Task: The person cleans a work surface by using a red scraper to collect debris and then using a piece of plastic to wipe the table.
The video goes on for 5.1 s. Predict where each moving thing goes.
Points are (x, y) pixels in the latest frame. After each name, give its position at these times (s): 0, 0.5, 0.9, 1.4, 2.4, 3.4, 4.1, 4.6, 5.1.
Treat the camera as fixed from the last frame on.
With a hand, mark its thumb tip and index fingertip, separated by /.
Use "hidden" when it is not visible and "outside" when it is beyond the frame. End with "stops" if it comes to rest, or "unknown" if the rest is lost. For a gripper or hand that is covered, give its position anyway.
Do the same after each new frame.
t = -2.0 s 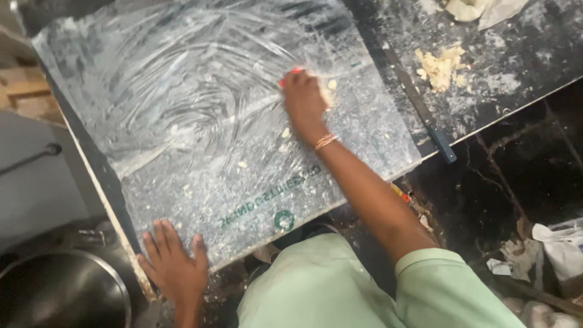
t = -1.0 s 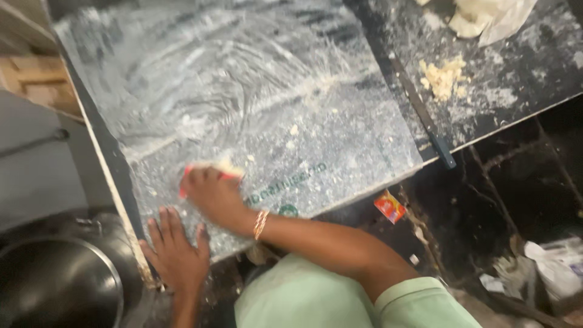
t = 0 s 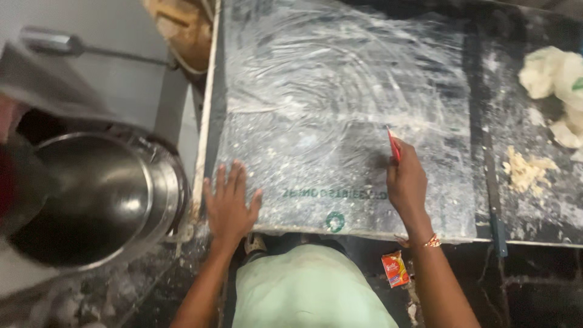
red plastic scraper: (394, 146) (322, 187) (326, 156) (298, 124) (327, 146) (329, 150) (254, 184) (300, 208) (226, 224)
clump of pale dough scraps: (311, 164) (321, 171) (330, 139) (293, 99) (313, 123) (312, 131) (234, 169) (278, 190) (209, 205)
left hand: (258, 192)/(240, 166) (258, 197)/(242, 169) (250, 199)/(235, 173) (254, 193)/(237, 169) (260, 197)/(244, 174) outside (223, 312)/(217, 308) outside (193, 260)/(180, 253)
right hand: (394, 161)/(395, 140) (332, 198)/(323, 179) (342, 165)/(323, 148) (311, 125)/(286, 122) (338, 147)/(313, 146) (338, 154)/(314, 155) (265, 178)/(245, 188) (309, 200)/(290, 215) (241, 220)/(216, 225)

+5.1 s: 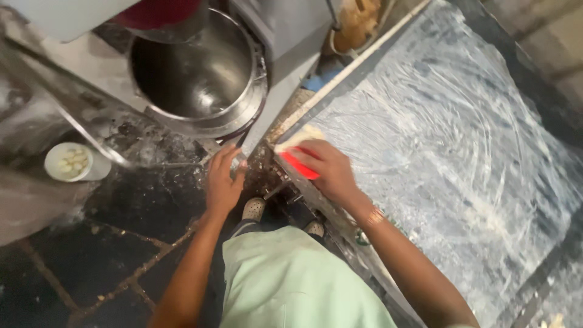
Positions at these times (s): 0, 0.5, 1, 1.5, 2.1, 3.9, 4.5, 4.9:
red plastic scraper: (300, 161) (336, 202) (373, 199) outside (330, 209) outside outside outside
clump of pale dough scraps: (302, 136) (369, 193) (413, 223) (399, 224) (382, 226) hidden hidden hidden
left hand: (246, 165)/(241, 153) (336, 159)/(344, 146) (373, 167)/(385, 150) (371, 162)/(384, 146) (378, 164)/(389, 147) (365, 171)/(378, 155) (362, 170)/(376, 151) (385, 168)/(395, 150)
right hand: (310, 169)/(295, 154) (345, 217)/(353, 194) (384, 209)/(404, 205) (501, 325)/outside (353, 222)/(372, 207) outside outside outside

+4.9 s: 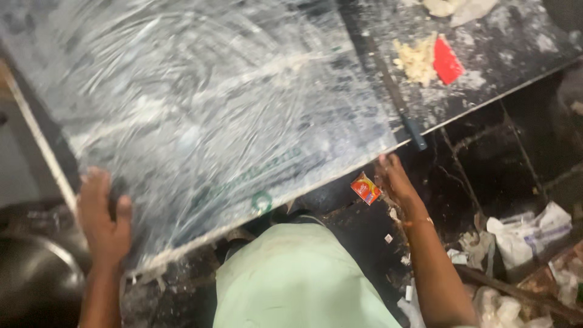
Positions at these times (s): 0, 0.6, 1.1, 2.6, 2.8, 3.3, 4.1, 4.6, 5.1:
red plastic scraper: (446, 60) (446, 60) (446, 60) (425, 65) (422, 53) (419, 54) (420, 53) (345, 60) (333, 144)
clear plastic sheet with green print: (205, 100) (240, 114) (222, 104) (187, 81) stops
left hand: (126, 200)/(110, 174) (186, 284)/(184, 272) (115, 269)/(115, 261) (167, 115)/(144, 100) (254, 70)/(242, 38) (261, 33)/(245, 2) (254, 33)/(240, 1) (246, 41)/(242, 6) (287, 27)/outside
right hand: (384, 151)/(380, 151) (395, 142)/(387, 142) (400, 74)/(391, 78) (428, 71)/(452, 48) (426, 51)/(435, 39) (422, 55)/(438, 42) (467, 48)/(445, 43) (360, 42)/(353, 32) (337, 126)/(332, 122)

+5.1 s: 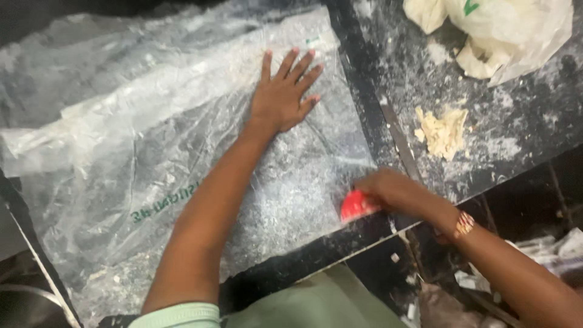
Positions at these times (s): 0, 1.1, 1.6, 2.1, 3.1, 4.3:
red plastic scraper: (359, 204) (257, 228) (296, 234) (207, 272) (233, 265) (281, 301)
left hand: (318, 97)/(320, 66) (319, 107)/(319, 76) (318, 110)/(293, 106) (295, 151)/(297, 118) (162, 164)/(156, 126) (164, 161)/(160, 119)
right hand: (365, 203)/(360, 198) (271, 229)/(270, 216) (302, 236)/(303, 220) (217, 262)/(223, 238) (236, 267)/(250, 255) (287, 296)/(291, 281)

